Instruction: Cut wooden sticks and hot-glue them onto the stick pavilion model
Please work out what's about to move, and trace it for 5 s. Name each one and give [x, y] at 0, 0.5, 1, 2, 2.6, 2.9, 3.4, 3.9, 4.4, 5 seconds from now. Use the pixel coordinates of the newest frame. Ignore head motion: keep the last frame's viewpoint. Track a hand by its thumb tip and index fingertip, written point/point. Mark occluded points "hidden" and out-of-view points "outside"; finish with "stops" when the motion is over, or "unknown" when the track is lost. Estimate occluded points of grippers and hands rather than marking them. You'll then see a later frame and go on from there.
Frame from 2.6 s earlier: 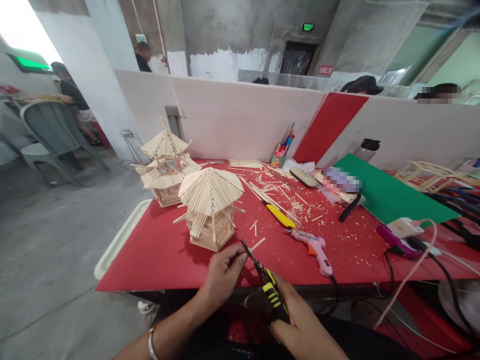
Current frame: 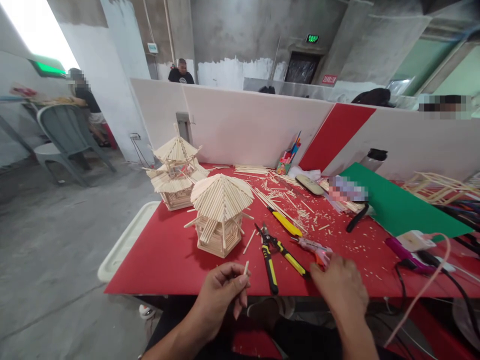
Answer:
pink hot glue gun: [319, 252] [328, 253] [258, 252] [210, 249] [204, 249] [203, 249] [197, 246] [197, 246] [203, 244] [199, 243]
short wooden stick: [245, 271] [219, 262] [209, 254] [191, 239] [198, 247] [198, 244] [201, 234] stops
left hand: [250, 274]/[248, 280] [221, 267]/[220, 277] [207, 261]/[209, 270] [188, 243]/[191, 247] [193, 253]/[194, 266] [194, 249]/[198, 258] [198, 238]/[201, 253] [200, 236]/[201, 254] [200, 237]/[201, 253] [201, 235]/[203, 248]
right hand: [316, 259]/[327, 253] [330, 265]/[334, 257] [262, 259]/[279, 257] [240, 251]/[247, 243] [239, 250]/[244, 242] [239, 250]/[242, 242] [236, 249]/[238, 240] [236, 249]/[238, 241] [239, 248]/[242, 242] [237, 249]/[237, 240]

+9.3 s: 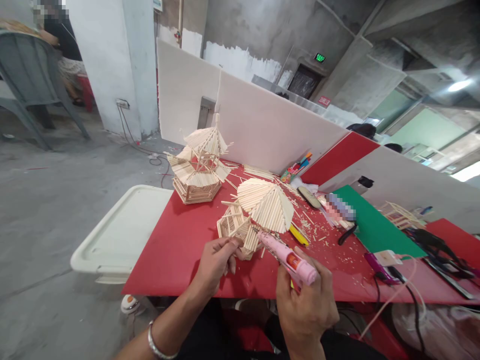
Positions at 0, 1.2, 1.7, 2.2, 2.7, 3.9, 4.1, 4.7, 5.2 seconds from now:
pink hot glue gun: [292, 260] [331, 261] [334, 267] stops
thin wooden stick: hidden hidden [269, 257] [264, 259] [260, 247] [259, 247] [258, 246] [258, 248] [264, 252]
left hand: [239, 241]/[242, 251] [269, 252]/[267, 253] [257, 271]/[256, 273] [270, 277]/[262, 287] [266, 260]/[258, 266] [264, 255]/[256, 263] [262, 254]/[256, 261] [261, 249]/[260, 255] [267, 265]/[265, 272]
right hand: [288, 260]/[296, 253] [336, 267]/[343, 271] [309, 272]/[299, 261] [260, 251]/[254, 246] [283, 255]/[278, 242] [270, 251]/[264, 230] [269, 251]/[263, 230] [268, 252]/[263, 229] [296, 262]/[306, 246]

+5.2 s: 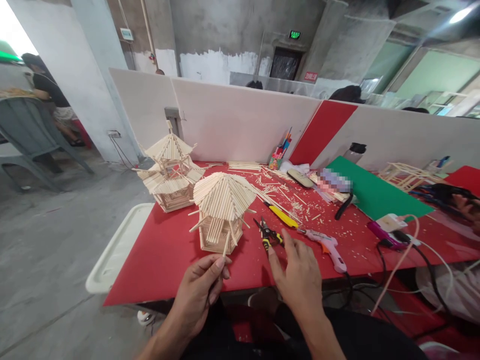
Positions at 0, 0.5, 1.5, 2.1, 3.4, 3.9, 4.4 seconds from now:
yellow and black cutting pliers: [270, 236] [276, 236] [293, 267] [298, 272] [304, 284] [292, 279] [288, 280]
thin wooden stick: [226, 246] [273, 247] [276, 236] [282, 244] [264, 235] [258, 246] [260, 253]
left hand: [225, 258]/[229, 265] [276, 254]/[275, 262] [274, 244]/[276, 255] [283, 250]/[279, 266] [274, 236]/[267, 226] [264, 251]/[260, 244] [261, 254]/[265, 251]
right hand: [270, 249]/[281, 230] [277, 253]/[284, 240] [311, 295]/[295, 258] [312, 296]/[293, 259] [326, 313]/[286, 290] [298, 299]/[290, 260] [299, 300]/[287, 267]

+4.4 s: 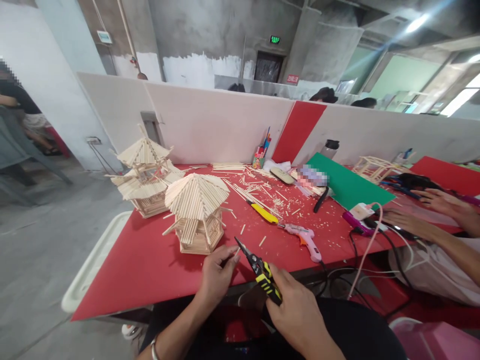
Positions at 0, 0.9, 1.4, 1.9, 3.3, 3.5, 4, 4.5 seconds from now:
yellow and black cutting pliers: [263, 276] [260, 223] [237, 215] stops
pink hot glue gun: [305, 238] [305, 238] [294, 232] [304, 225] [242, 230] [240, 231] [235, 230] [235, 230]
thin wooden stick: [237, 252] [248, 233] [220, 253] [197, 249] [197, 237] [197, 239] [195, 248] [195, 245]
left hand: [238, 253]/[243, 250] [245, 234]/[252, 238] [226, 254]/[228, 263] [200, 257]/[199, 259] [198, 241]/[200, 244] [199, 244]/[196, 252] [196, 255]/[195, 259] [196, 252]/[195, 257]
right hand: [275, 295]/[266, 264] [260, 236]/[260, 231] [283, 230]/[289, 224] [300, 240]/[299, 243] [237, 239]/[250, 225] [238, 238]/[249, 222] [236, 236]/[244, 224] [237, 237]/[245, 226]

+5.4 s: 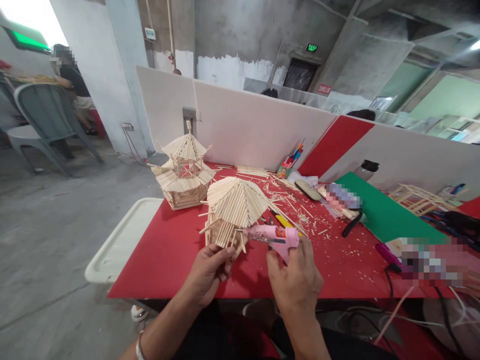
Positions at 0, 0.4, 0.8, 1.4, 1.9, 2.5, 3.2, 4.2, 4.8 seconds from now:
left hand: [235, 247]/[231, 254] [236, 247]/[234, 255] [237, 245]/[233, 252] [234, 243]/[227, 242] [232, 244]/[228, 244] [229, 242]/[223, 244] [231, 242]/[235, 246] [233, 239]/[232, 248] [233, 239]/[232, 249]

